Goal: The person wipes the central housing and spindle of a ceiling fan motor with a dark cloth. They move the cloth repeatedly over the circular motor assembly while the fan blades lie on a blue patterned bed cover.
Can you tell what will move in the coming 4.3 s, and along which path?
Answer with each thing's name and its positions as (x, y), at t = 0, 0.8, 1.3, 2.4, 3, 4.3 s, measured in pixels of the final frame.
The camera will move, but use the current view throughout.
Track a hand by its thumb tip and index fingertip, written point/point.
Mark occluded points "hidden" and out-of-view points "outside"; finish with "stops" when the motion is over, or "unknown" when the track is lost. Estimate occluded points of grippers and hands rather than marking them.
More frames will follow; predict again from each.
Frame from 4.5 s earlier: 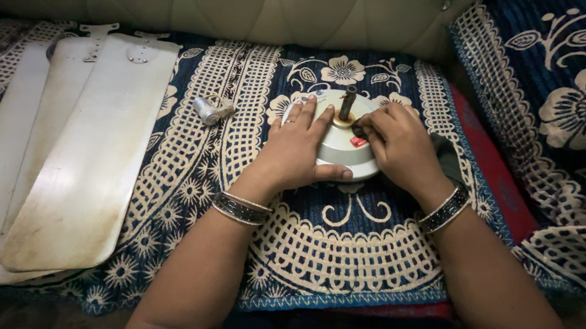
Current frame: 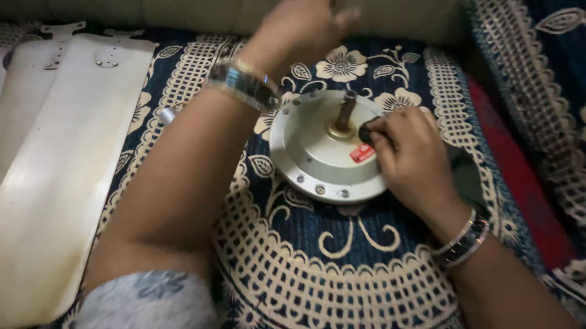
white ceiling fan motor: (333, 144) (361, 149) (366, 151) (369, 151) (365, 149) (364, 148)
dark cloth: (456, 168) (497, 181) (492, 177) (497, 178) (480, 186) (494, 187)
right hand: (375, 136)/(375, 130) (397, 167)/(387, 157) (392, 161)/(386, 150) (401, 152)/(392, 142) (382, 182)/(374, 165) (385, 179)/(378, 168)

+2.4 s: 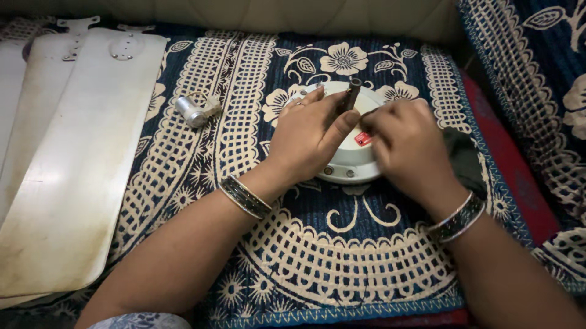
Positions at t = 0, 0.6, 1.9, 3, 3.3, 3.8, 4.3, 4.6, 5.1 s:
dark cloth: (456, 154) (440, 160) (451, 160) (460, 151) (455, 153) (452, 156) (457, 149) (453, 148) (461, 151)
left hand: (355, 116)/(346, 95) (354, 117)/(345, 95) (344, 124)/(337, 101) (345, 119)/(335, 98) (344, 118)/(334, 97) (331, 102)/(323, 90) (328, 97)/(312, 83) (344, 117)/(307, 82) (354, 136)/(338, 89)
right hand: (375, 135)/(367, 127) (358, 161)/(351, 146) (360, 158)/(354, 149) (365, 145)/(360, 136) (361, 156)/(356, 143) (348, 174)/(344, 166) (360, 145)/(357, 137) (370, 132)/(366, 124) (371, 125)/(370, 119)

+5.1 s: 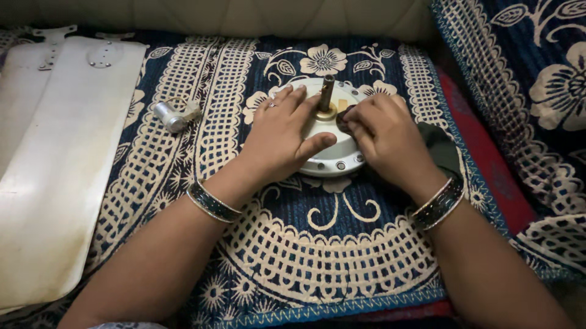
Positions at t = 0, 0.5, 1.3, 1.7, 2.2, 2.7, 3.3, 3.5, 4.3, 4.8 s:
dark cloth: (434, 148) (433, 149) (434, 156) (384, 163) (423, 144) (401, 155) (417, 157) (427, 141) (437, 151) (441, 153)
left hand: (333, 139)/(317, 94) (333, 141)/(317, 94) (325, 129)/(314, 101) (324, 122)/(304, 94) (322, 128)/(305, 96) stops
right hand: (349, 127)/(348, 121) (343, 142)/(341, 133) (352, 131)/(351, 123) (369, 123)/(365, 117) (424, 103)/(420, 99) (398, 116)/(394, 112) (353, 114)/(351, 107) (348, 102)/(350, 97) (345, 132)/(345, 126) (347, 118)/(356, 101)

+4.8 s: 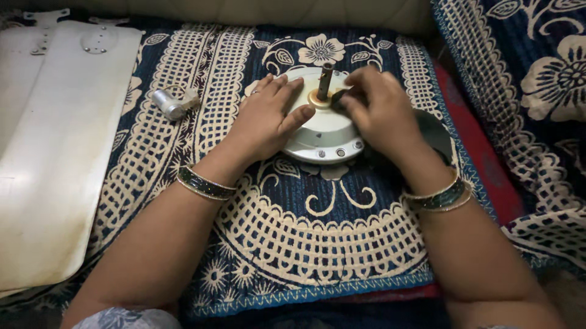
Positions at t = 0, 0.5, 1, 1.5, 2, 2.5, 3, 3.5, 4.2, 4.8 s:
dark cloth: (427, 135) (427, 131) (423, 133) (417, 132) (391, 148) (406, 137) (389, 161) (423, 134) (415, 132) (417, 135)
left hand: (311, 110)/(298, 79) (312, 112)/(298, 79) (314, 112)/(299, 79) (314, 112)/(298, 78) (337, 146)/(300, 87) (296, 152)/(284, 69) (289, 155)/(285, 79) (314, 137)/(282, 69) (322, 146)/(295, 81) (322, 146)/(296, 81)
right hand: (338, 101)/(347, 85) (342, 103)/(353, 85) (337, 110)/(339, 102) (327, 145)/(323, 132) (350, 108)/(349, 99) (346, 145)/(342, 134) (352, 127)/(355, 117) (342, 104)/(343, 96) (330, 114)/(334, 101) (332, 99)/(343, 90)

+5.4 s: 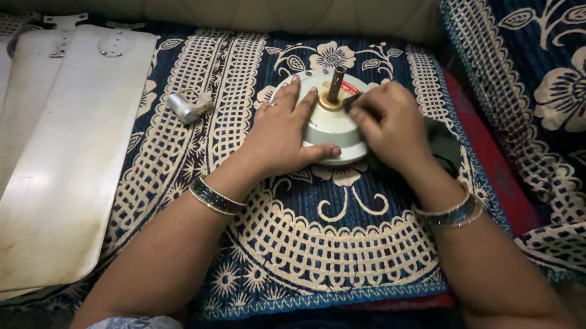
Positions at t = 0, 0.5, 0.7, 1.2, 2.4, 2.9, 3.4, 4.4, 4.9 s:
dark cloth: (438, 143) (427, 139) (435, 144) (438, 145) (439, 140) (432, 138) (430, 136) stops
left hand: (336, 152)/(311, 88) (335, 152)/(313, 88) (336, 153)/(312, 88) (335, 153)/(313, 88) (334, 152)/(311, 89) (335, 150)/(313, 80) (344, 219)/(332, 122) (244, 181)/(236, 112) (321, 158)/(322, 108)
right hand: (354, 114)/(359, 108) (336, 133)/(335, 122) (349, 115)/(350, 108) (354, 108)/(358, 100) (346, 113)/(350, 106) (338, 128)/(338, 118) (341, 124)/(342, 113) stops

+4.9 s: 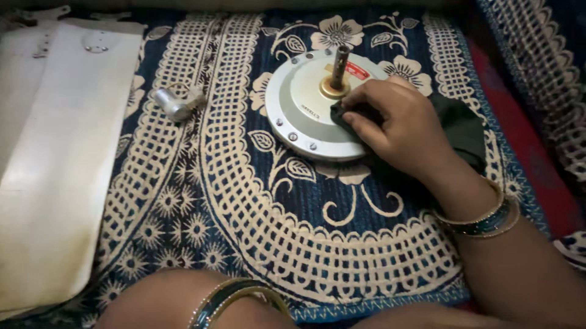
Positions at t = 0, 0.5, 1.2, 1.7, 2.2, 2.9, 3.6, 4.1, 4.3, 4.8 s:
dark cloth: (456, 126) (464, 128) (467, 134) (462, 136) (461, 137) (458, 137) (459, 135) (458, 135) (456, 134) (464, 137)
left hand: (326, 158)/(326, 100) (362, 136)/(370, 85) (327, 75)/(313, 57) (329, 78)/(327, 60) stops
right hand: (348, 119)/(349, 105) (356, 114)/(359, 99) (367, 85)/(375, 75) (369, 88)/(377, 79) (363, 101)/(368, 94) (356, 111)/(361, 102) (354, 111)/(359, 102) (351, 117)/(354, 107) (350, 118)/(354, 110) (360, 114)/(361, 109)

